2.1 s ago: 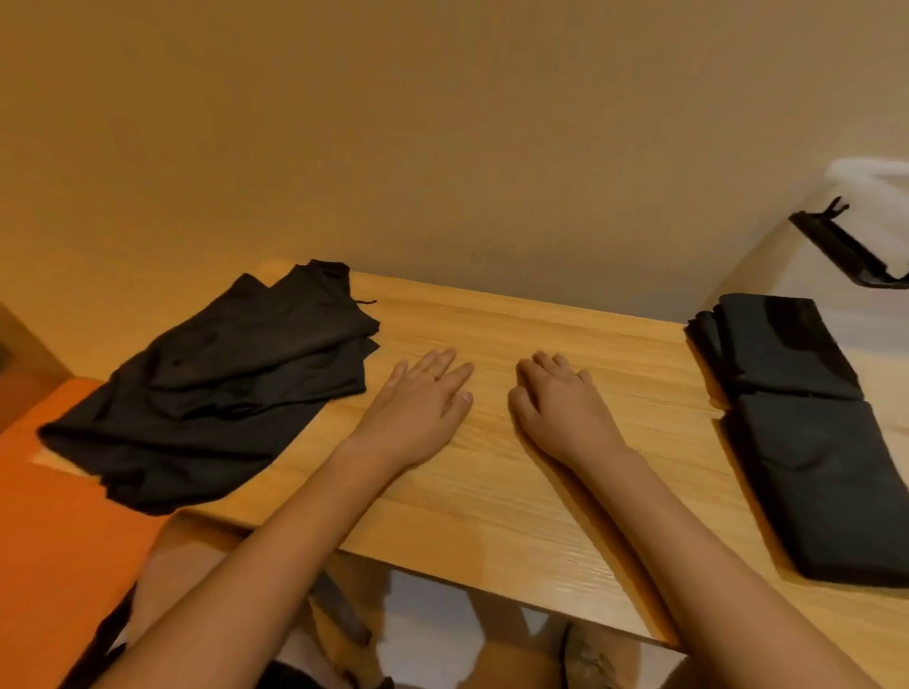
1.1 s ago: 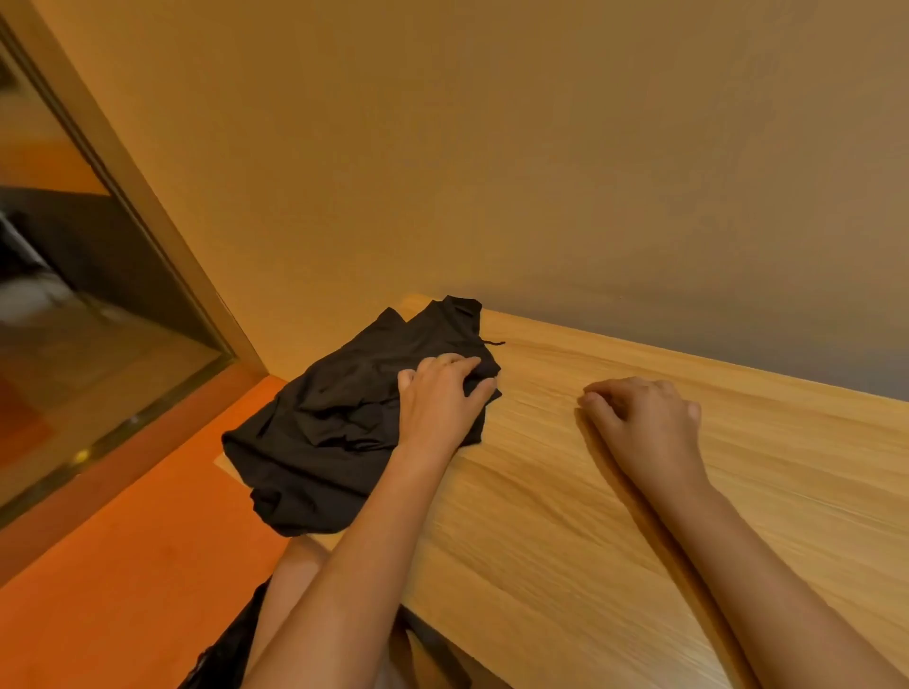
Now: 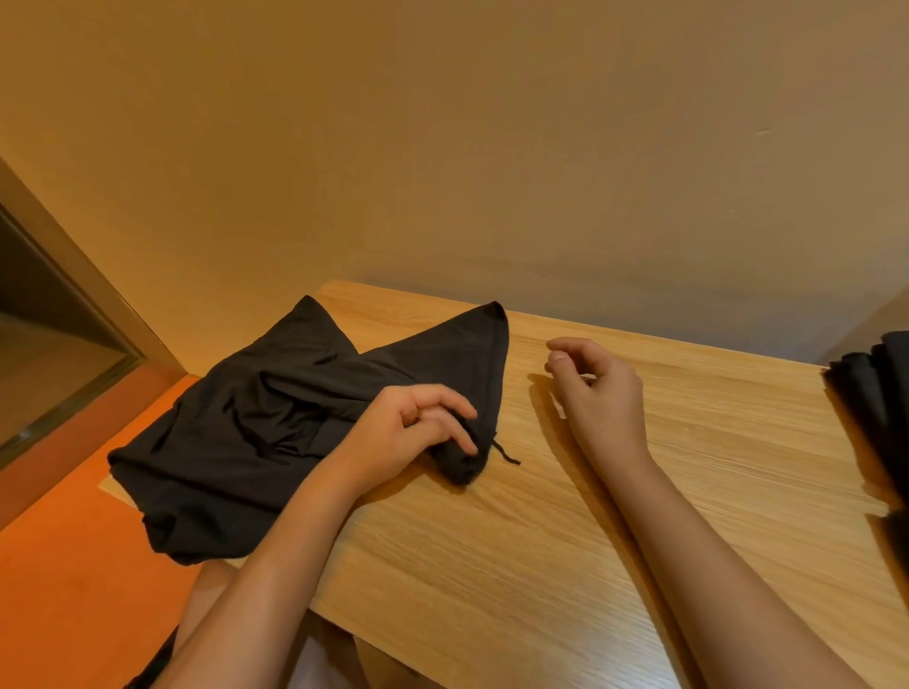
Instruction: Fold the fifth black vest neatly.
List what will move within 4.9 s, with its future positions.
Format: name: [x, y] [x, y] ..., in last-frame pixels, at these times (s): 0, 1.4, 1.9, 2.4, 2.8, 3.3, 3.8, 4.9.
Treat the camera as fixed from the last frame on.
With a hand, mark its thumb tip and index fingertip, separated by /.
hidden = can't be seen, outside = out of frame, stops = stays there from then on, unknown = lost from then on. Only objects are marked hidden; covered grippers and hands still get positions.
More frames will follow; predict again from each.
black sleeveless vest: [372, 386] [383, 388] [437, 403] [628, 280] [740, 339] [771, 363] [675, 364] outside
left hand: [453, 417]/[474, 415] [462, 401]/[481, 391] [444, 335]/[462, 345] [573, 335]/[536, 270] [644, 407]/[623, 359] [608, 367]/[607, 326] [473, 301]/[500, 286] outside
right hand: [560, 349]/[547, 340] [500, 388]/[490, 383] [529, 342]/[505, 347] [695, 49]/[679, 5] [852, 69]/[825, 22] outside outside outside

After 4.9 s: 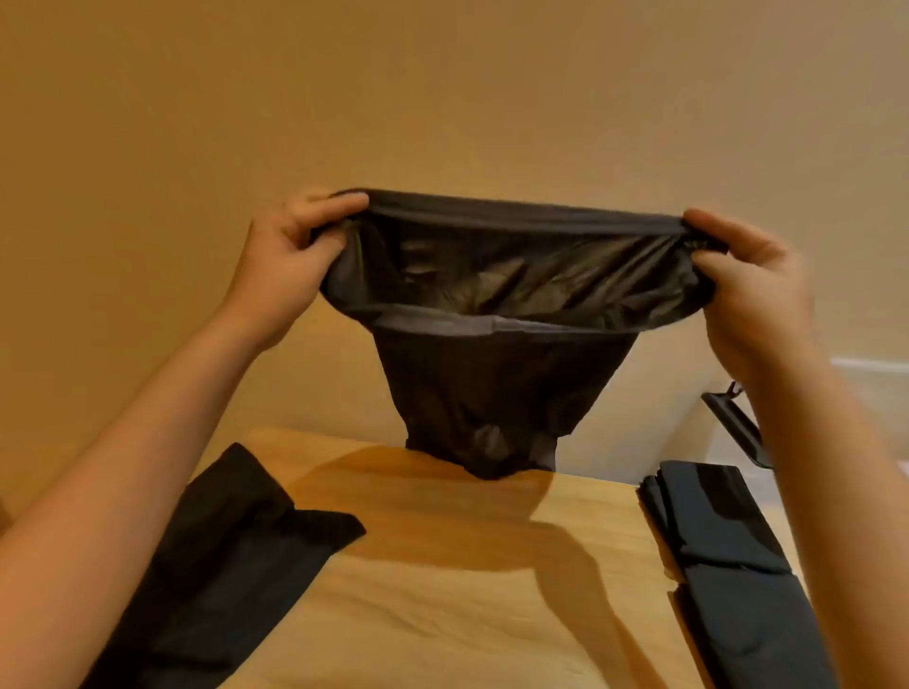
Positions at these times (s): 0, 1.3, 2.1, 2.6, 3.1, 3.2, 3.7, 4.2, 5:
black sleeveless vest: [504, 327] [483, 592] [487, 594] [487, 603] [494, 639] [495, 640] [496, 672] outside [491, 614]
left hand: [339, 236]/[365, 198] outside outside [277, 639]/[282, 646] [321, 660]/[321, 636] [318, 657]/[318, 632] outside outside/[283, 645] [369, 517]/[374, 475]
right hand: [698, 261]/[693, 214] outside outside outside outside outside outside outside [635, 561]/[632, 510]

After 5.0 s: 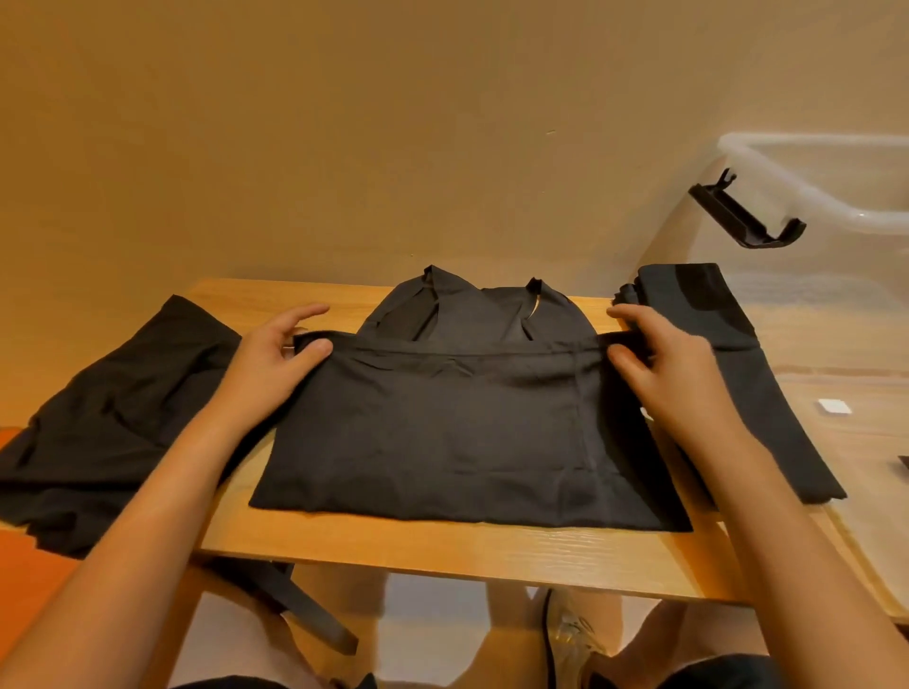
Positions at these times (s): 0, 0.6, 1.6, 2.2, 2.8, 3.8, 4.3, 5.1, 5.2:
black sleeveless vest: [469, 412] [467, 415] [479, 418] [478, 423] [478, 427] [482, 415] [483, 405] [475, 394] [474, 393]
left hand: [331, 339]/[330, 297] [321, 519]/[346, 482] [455, 453]/[455, 399] [392, 424]/[376, 379] [386, 407]/[380, 367] [442, 272]/[435, 290] [418, 248]/[423, 259] [444, 271]/[453, 261] [442, 272]/[445, 257]
right hand: [611, 349]/[611, 302] [561, 528]/[547, 486] [487, 445]/[489, 390] [566, 413]/[574, 370] [569, 408]/[575, 369] [537, 290]/[541, 301] [592, 257]/[591, 269] [490, 293]/[495, 258] [500, 290]/[507, 255]

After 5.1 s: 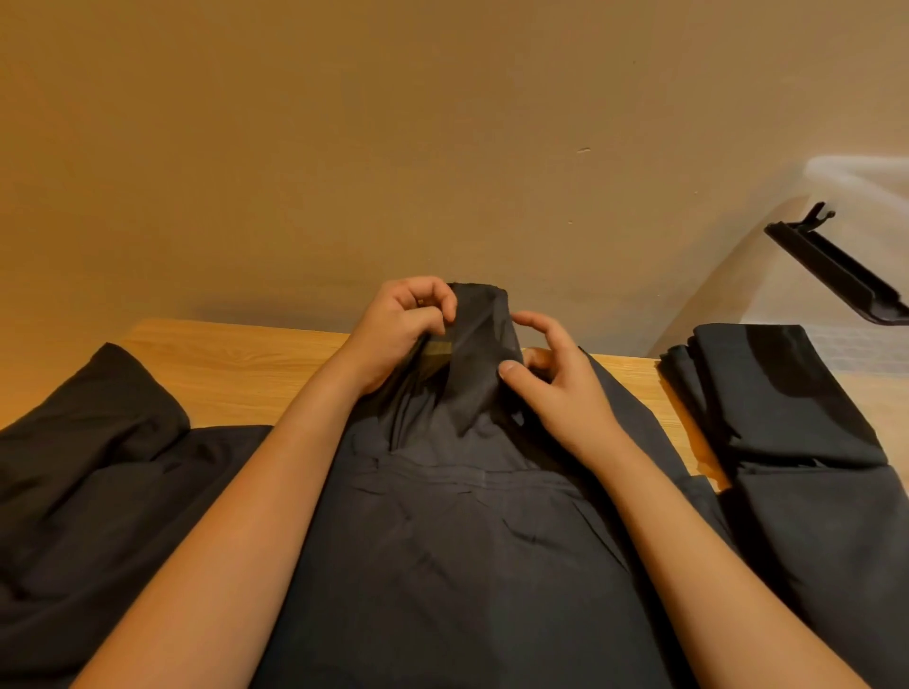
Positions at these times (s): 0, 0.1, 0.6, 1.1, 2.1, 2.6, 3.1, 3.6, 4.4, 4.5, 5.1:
black sleeveless vest: [480, 511] [479, 511] [483, 507] [480, 516] [484, 511] [480, 521] [476, 518] [485, 520] [471, 527] [467, 529] [473, 548]
left hand: [442, 332]/[454, 322] [439, 335]/[443, 318] [440, 292]/[442, 257] [419, 299]/[412, 268] [391, 273]/[390, 235] [400, 321]/[413, 277] [393, 421]/[409, 378] [346, 397]/[359, 362] [298, 537]/[291, 481] [291, 539]/[290, 491] outside/[288, 688]
right hand: [503, 361]/[510, 315] [516, 357]/[526, 311] [545, 344]/[553, 302] [582, 376]/[594, 381] [600, 305]/[615, 294] [600, 343]/[599, 323] [594, 476]/[582, 441] [618, 605]/[585, 517] [620, 617]/[597, 545] [619, 618]/[599, 543] outside/[634, 673]

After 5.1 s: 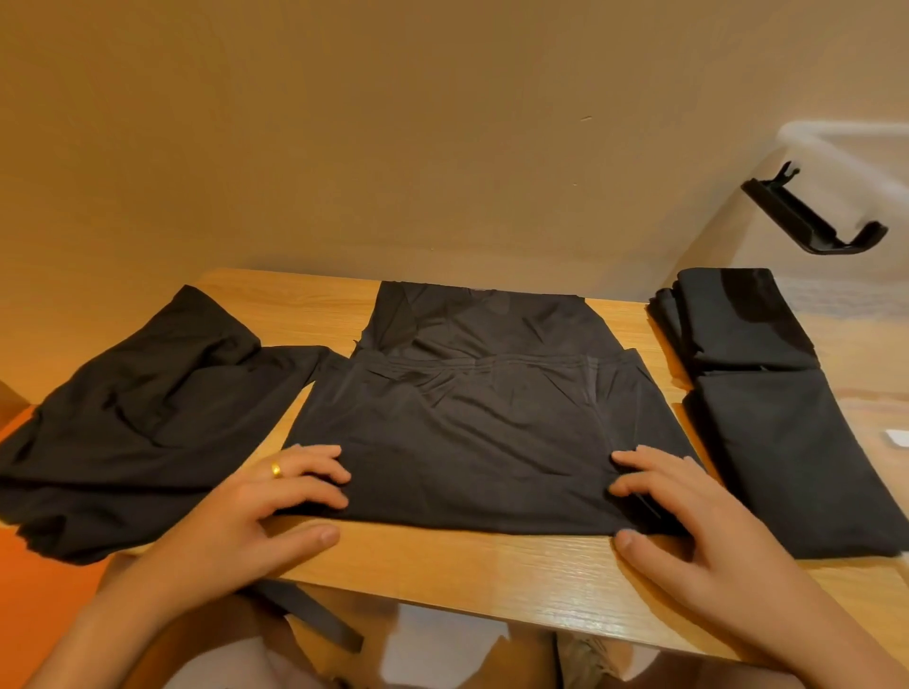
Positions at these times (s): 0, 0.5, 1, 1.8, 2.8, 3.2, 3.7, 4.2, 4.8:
black sleeveless vest: [486, 415] [487, 424] [486, 478] [483, 476] [483, 454] [485, 405] stops
left hand: [337, 531]/[354, 499] [309, 545]/[322, 552] [297, 468]/[306, 432] [302, 412]/[312, 418] [302, 330]/[298, 298] [352, 260]/[347, 239] [368, 269]/[368, 255] [378, 271]/[378, 256] [420, 436]/[420, 382]
right hand: [623, 537]/[601, 496] [644, 540]/[637, 552] [655, 498]/[626, 476] [657, 422]/[656, 428] [691, 315]/[672, 298] [647, 271]/[636, 254] [644, 278]/[626, 267] [616, 277]/[612, 258] [550, 431]/[553, 378]

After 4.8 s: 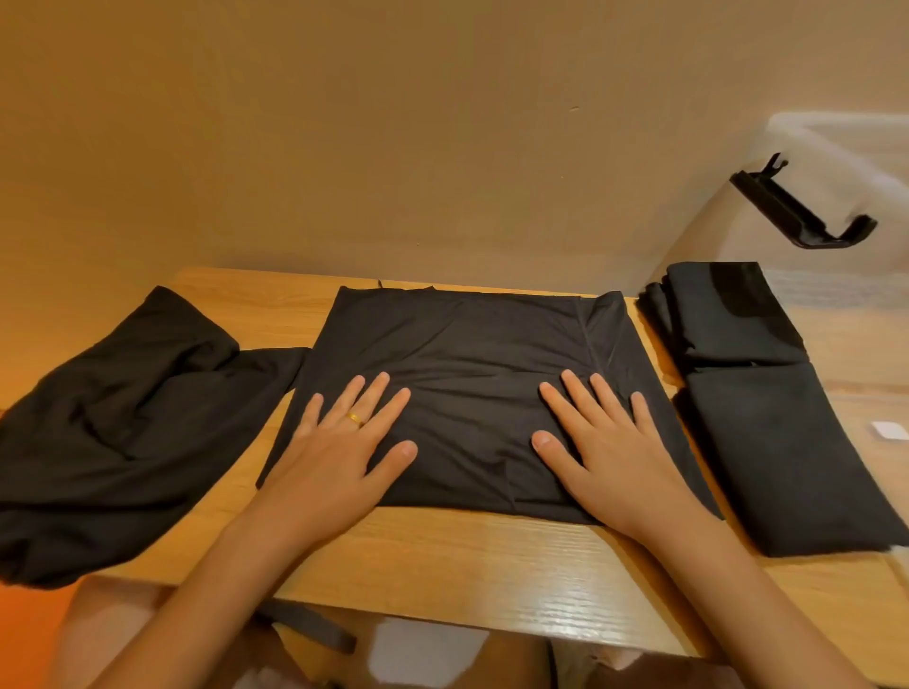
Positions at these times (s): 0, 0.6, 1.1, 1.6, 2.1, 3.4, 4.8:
black sleeveless vest: [480, 405] [487, 446] [486, 443] [489, 438] [497, 435] [486, 473] [486, 473]
left hand: [411, 440]/[409, 383] [397, 512]/[401, 432] [355, 345]/[344, 316] [351, 267]/[353, 242] [370, 296]/[377, 272] [459, 516]/[473, 452] [465, 405]/[470, 361]
right hand: [543, 431]/[545, 376] [561, 483]/[557, 414] [567, 486]/[560, 414] [566, 481]/[559, 413] [580, 476]/[563, 415] [521, 506]/[496, 455] [488, 400]/[484, 354]

